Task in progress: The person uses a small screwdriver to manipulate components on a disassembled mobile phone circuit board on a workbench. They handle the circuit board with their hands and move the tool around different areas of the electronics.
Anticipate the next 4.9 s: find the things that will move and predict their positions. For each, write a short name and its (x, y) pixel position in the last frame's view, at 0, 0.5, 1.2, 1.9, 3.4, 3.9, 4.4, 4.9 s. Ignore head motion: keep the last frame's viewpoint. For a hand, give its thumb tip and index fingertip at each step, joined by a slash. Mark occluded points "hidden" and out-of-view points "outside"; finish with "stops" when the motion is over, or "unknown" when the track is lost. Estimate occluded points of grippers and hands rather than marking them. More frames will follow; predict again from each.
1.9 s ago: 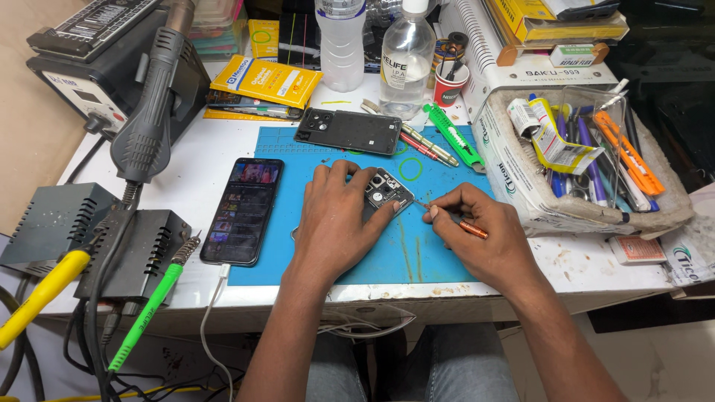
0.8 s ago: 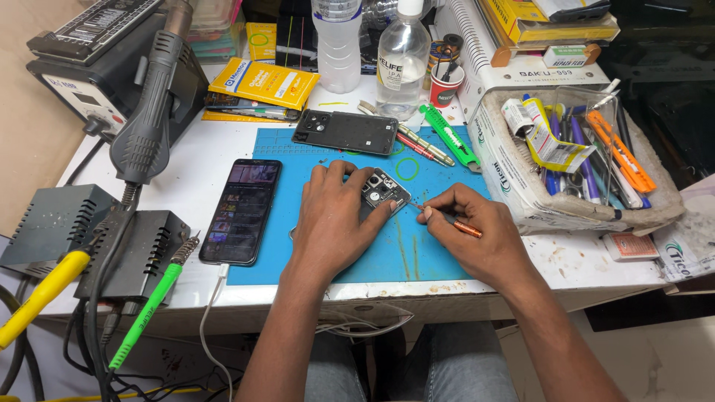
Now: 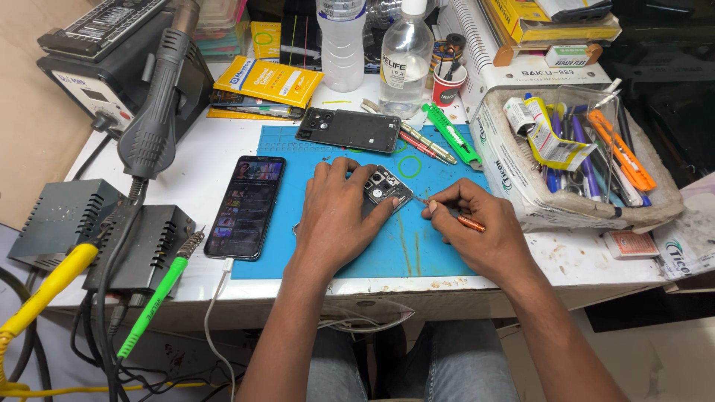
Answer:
small black and copper screwdriver: (452, 214) (453, 214) (456, 221) (454, 218) (439, 207) (416, 176) (456, 200) (459, 186)
right hand: (435, 210)/(434, 211) (435, 211)/(435, 210) (438, 215)/(438, 214) (436, 215)/(435, 212) (415, 206)/(413, 191) (421, 207)/(419, 190) (436, 192)/(451, 184) (437, 179)/(437, 162)

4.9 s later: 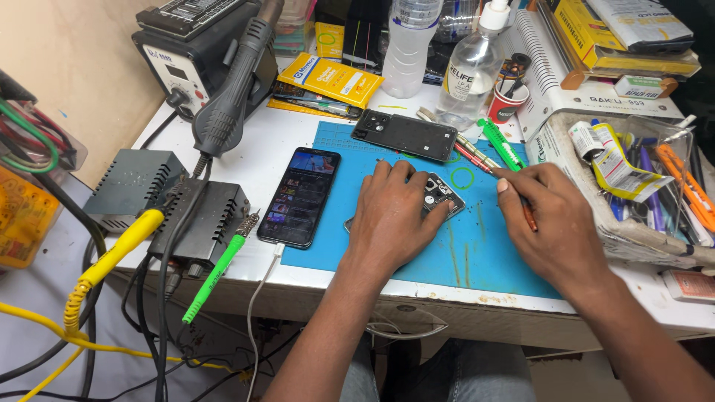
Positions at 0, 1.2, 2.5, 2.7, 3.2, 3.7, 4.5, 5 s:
small black and copper screwdriver: (521, 201) (504, 232) (507, 232) (505, 229) (506, 231) (503, 230) stops
left hand: (449, 210)/(426, 182) (449, 225)/(430, 169) stops
right hand: (498, 191)/(499, 175) (484, 223)/(484, 221) (486, 222)/(485, 223) (485, 221)/(485, 221) stops

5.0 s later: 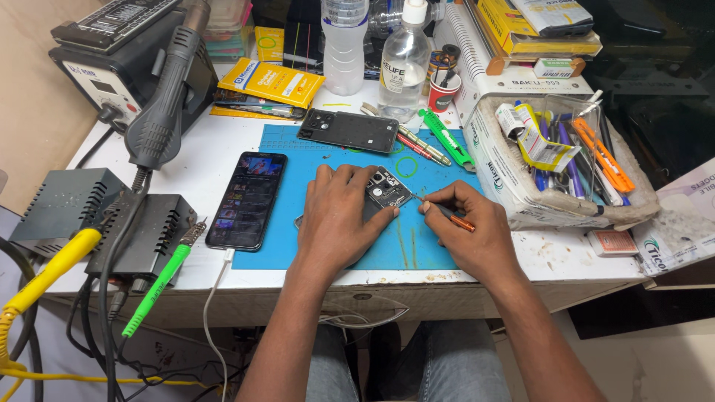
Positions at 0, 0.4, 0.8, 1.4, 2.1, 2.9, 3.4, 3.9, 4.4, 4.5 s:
small black and copper screwdriver: (445, 213) (445, 215) (444, 214) (443, 213) (448, 214) (446, 214) (445, 214) (449, 208) (435, 201) (432, 200)
right hand: (425, 210)/(429, 207) (424, 209)/(428, 208) (424, 209)/(429, 207) (424, 209)/(429, 207) (425, 209)/(429, 209) (424, 209)/(430, 208) (423, 208)/(428, 207) (427, 201)/(431, 198) (415, 203)/(417, 193) (416, 203)/(418, 194)

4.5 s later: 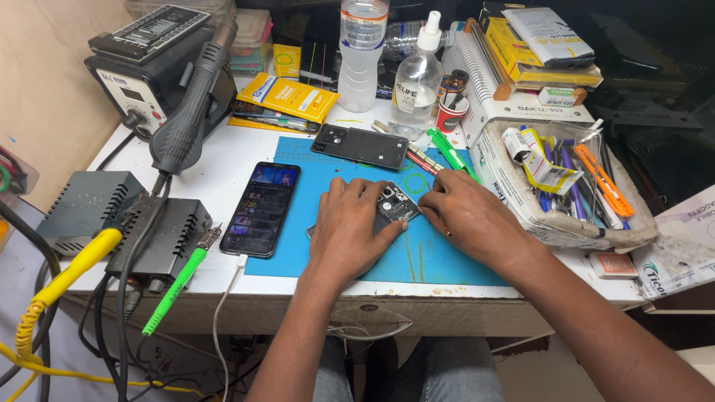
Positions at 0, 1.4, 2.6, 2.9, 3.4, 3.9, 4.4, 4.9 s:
small black and copper screwdriver: (439, 214) (486, 227) (455, 254) stops
left hand: (403, 227)/(384, 184) (405, 234)/(386, 183) (404, 239)/(398, 188) stops
right hand: (424, 216)/(426, 208) (460, 226)/(465, 215) (436, 249)/(435, 240) stops

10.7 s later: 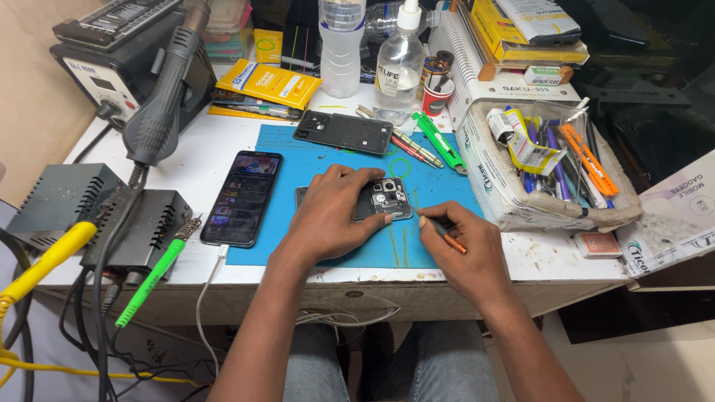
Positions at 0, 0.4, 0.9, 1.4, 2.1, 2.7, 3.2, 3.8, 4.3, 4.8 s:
small black and copper screwdriver: (440, 230) (433, 211) hidden hidden (464, 211) (450, 237) stops
right hand: (424, 222)/(423, 213) (415, 216)/(413, 204) (425, 211)/(417, 197) (431, 209)/(432, 197) (444, 206)/(444, 191) (430, 231)/(431, 228) stops

